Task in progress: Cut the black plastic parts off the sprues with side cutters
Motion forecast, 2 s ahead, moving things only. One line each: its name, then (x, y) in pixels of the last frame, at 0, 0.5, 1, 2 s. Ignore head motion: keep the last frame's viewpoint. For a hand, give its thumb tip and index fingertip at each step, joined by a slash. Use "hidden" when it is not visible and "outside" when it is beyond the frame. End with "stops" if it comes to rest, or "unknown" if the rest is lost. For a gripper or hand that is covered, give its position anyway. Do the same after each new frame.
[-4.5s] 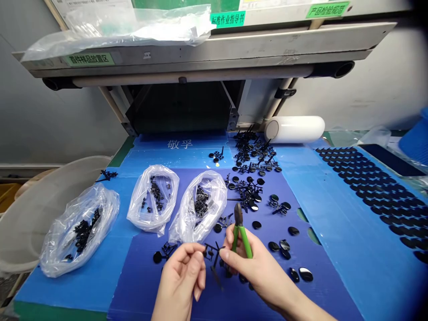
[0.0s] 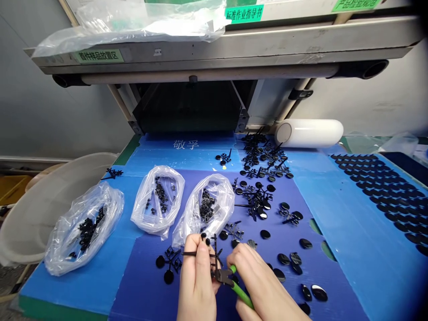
green-handled side cutters: (231, 281) (232, 279) (235, 274) (229, 267)
left hand: (200, 242)/(209, 245) (197, 242)/(199, 235) stops
right hand: (252, 302)/(230, 277) (247, 293)/(232, 277) (253, 293)/(234, 273) (241, 276)/(233, 274)

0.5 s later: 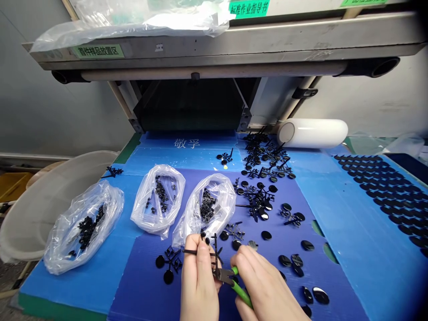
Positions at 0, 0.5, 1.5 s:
green-handled side cutters: (233, 281) (236, 276) (230, 269)
right hand: (248, 296)/(233, 279) (254, 296)/(235, 276) (242, 278)/(235, 276)

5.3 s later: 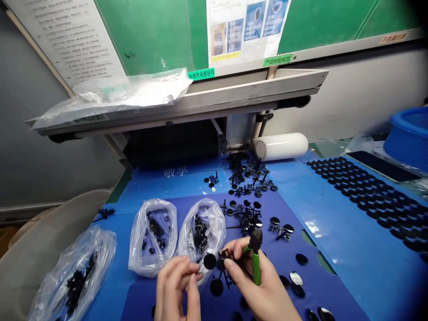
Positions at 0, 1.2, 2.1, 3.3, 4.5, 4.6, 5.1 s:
green-handled side cutters: (255, 253) outside outside outside (211, 290) (218, 291) (336, 299)
black plastic sprue with square fittings: (226, 266) outside outside (198, 301) (198, 237) stops
black oval plastic part: (217, 287) outside outside outside hidden hidden hidden
black oval plastic part: (210, 261) outside outside outside (170, 307) (174, 312) (239, 311)
right hand: (230, 257)/(238, 260) outside outside outside/(199, 319) (221, 306)/(220, 310) (227, 306)/(225, 312) (325, 314)/outside

